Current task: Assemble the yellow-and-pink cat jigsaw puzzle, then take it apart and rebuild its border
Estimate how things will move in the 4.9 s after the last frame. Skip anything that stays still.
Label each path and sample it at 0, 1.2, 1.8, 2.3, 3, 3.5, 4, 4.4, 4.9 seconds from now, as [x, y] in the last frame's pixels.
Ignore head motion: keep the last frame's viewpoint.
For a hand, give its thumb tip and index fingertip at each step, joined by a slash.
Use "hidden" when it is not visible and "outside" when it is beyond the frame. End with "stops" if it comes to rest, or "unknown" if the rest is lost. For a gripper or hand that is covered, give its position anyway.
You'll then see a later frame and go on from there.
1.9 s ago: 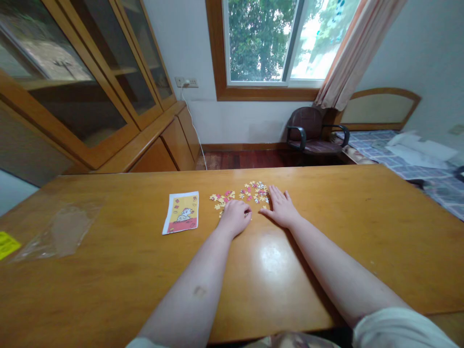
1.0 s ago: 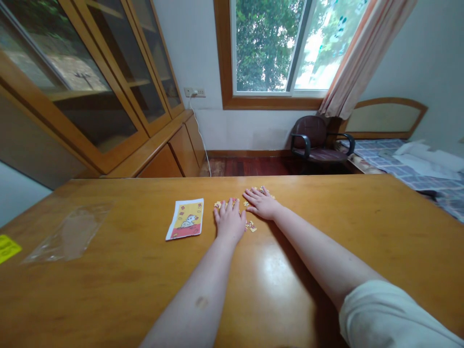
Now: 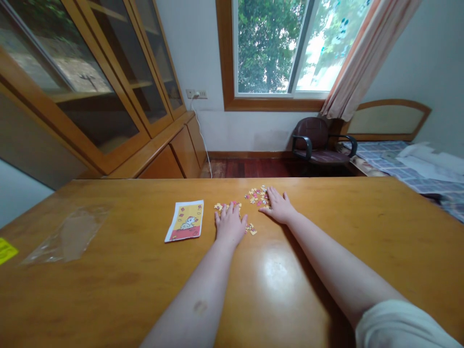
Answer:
left hand: [245, 216]/[239, 205] [253, 222]/[245, 208] [227, 211]/[218, 203] [242, 215]/[244, 209] [241, 216]/[244, 211] [244, 216]/[246, 215] [231, 212]/[238, 205] [223, 217]/[230, 216] [242, 219]/[249, 215]
right hand: [259, 209]/[266, 188] [278, 202]/[277, 197] [277, 199]/[274, 196] [272, 204]/[269, 202] [268, 212]/[263, 211] stops

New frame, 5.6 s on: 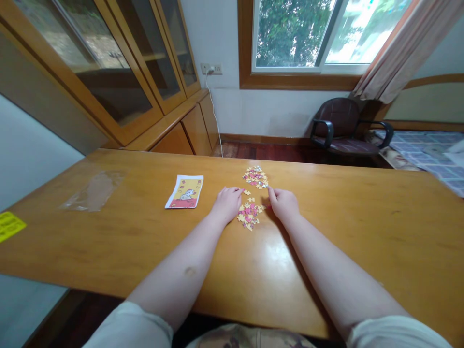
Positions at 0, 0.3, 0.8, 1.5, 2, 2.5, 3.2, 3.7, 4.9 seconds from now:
left hand: [240, 195]/[244, 191] [228, 193]/[234, 185] [206, 216]/[212, 207] [273, 252]/[272, 234] [250, 243]/[250, 226] [262, 241]/[259, 222] [256, 249]/[258, 237] [251, 225]/[252, 210] [238, 228]/[237, 220]
right hand: [269, 188]/[270, 203] [265, 189]/[267, 205] [260, 194]/[266, 209] [266, 187]/[266, 201] stops

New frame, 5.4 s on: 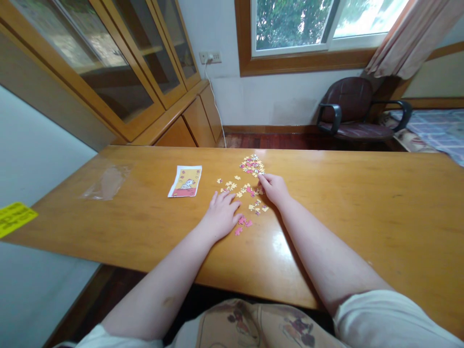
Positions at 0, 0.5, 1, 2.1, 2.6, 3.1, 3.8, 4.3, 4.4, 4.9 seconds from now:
left hand: [241, 214]/[240, 205] [252, 203]/[256, 195] [233, 227]/[241, 218] [251, 228]/[258, 223] [244, 211]/[245, 196] [235, 217]/[238, 207] [252, 226]/[254, 213] [247, 199]/[251, 188] [238, 197]/[244, 192] [255, 275]/[249, 271]

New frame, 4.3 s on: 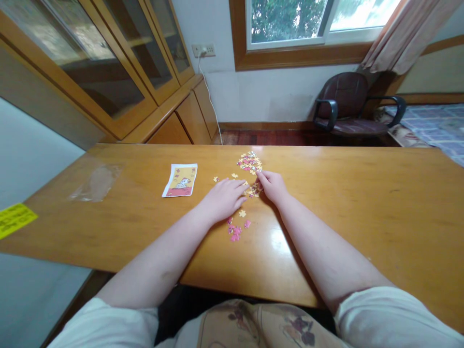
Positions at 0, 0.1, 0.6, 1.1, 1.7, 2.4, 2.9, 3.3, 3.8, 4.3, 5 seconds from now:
pink puzzle piece with yellow motif: hidden hidden hidden hidden hidden hidden [232, 223] [233, 223] [233, 222] [227, 232] [226, 231]
pink and yellow puzzle piece: hidden hidden hidden hidden hidden hidden hidden [240, 217] [242, 216] [248, 208] [250, 208]
left hand: [245, 197]/[250, 185] [236, 195]/[242, 190] [254, 274]/[249, 271] [250, 271]/[244, 270] [248, 270]/[243, 271] [250, 273]/[246, 272] [253, 267]/[247, 267] [253, 268]/[246, 263] [254, 264]/[245, 255] [251, 274]/[237, 267] [245, 271]/[232, 269]
right hand: [257, 171]/[257, 184] [256, 172]/[257, 185] [256, 177]/[259, 188] [255, 179]/[256, 180] [251, 223]/[247, 221] [255, 226]/[253, 226] [256, 227]/[254, 227] [249, 229]/[246, 224] [247, 228]/[242, 222] [248, 219]/[250, 218] [250, 213]/[253, 215]

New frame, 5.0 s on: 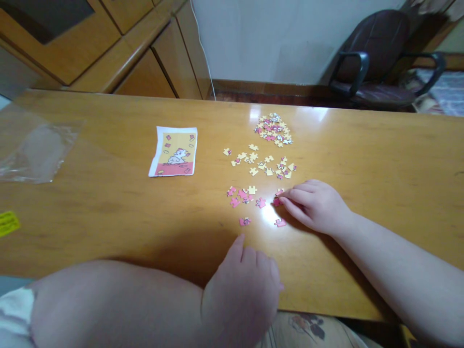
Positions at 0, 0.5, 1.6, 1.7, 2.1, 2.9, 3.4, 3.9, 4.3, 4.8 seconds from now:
pink edge puzzle piece: [243, 195] [243, 195] [240, 192] [238, 194] [240, 195] [243, 208] [245, 213] [246, 214] hidden hidden
left hand: [280, 277]/[261, 275] [242, 228]/[241, 214] [240, 195]/[237, 191] [240, 195]/[237, 191] [241, 197]/[241, 197] [243, 207]/[249, 206] [245, 211]/[252, 205] [247, 214]/[253, 213] stops
right hand: [282, 202]/[280, 202] [280, 206]/[278, 206] [277, 206]/[277, 211] [277, 206]/[277, 211] [277, 208]/[276, 210] [266, 256]/[247, 224] stops

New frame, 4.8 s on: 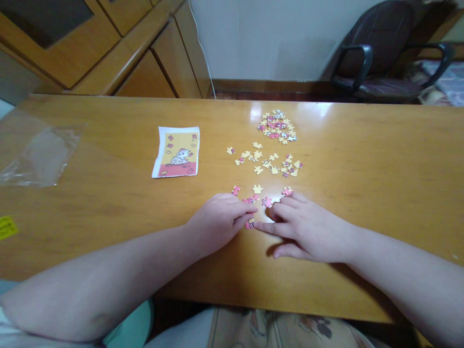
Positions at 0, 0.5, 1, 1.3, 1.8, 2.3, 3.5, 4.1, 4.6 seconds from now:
pink puzzle piece with dark markings: [250, 200] [250, 200] [250, 200] [250, 200] [246, 203] [247, 205] [246, 204] [249, 210] [248, 211]
left hand: [252, 215]/[256, 213] [251, 214]/[254, 212] [250, 226]/[246, 225] [250, 222]/[244, 218] [244, 207]/[242, 201] [246, 207]/[252, 205] [243, 202]/[249, 197] [245, 209]/[247, 210] [244, 211]/[246, 213]
right hand: [273, 259]/[252, 225] [273, 262]/[253, 227] [273, 259]/[253, 221] [273, 257]/[254, 219] [268, 236]/[258, 197] [269, 233]/[260, 195] [272, 256]/[252, 219] stops

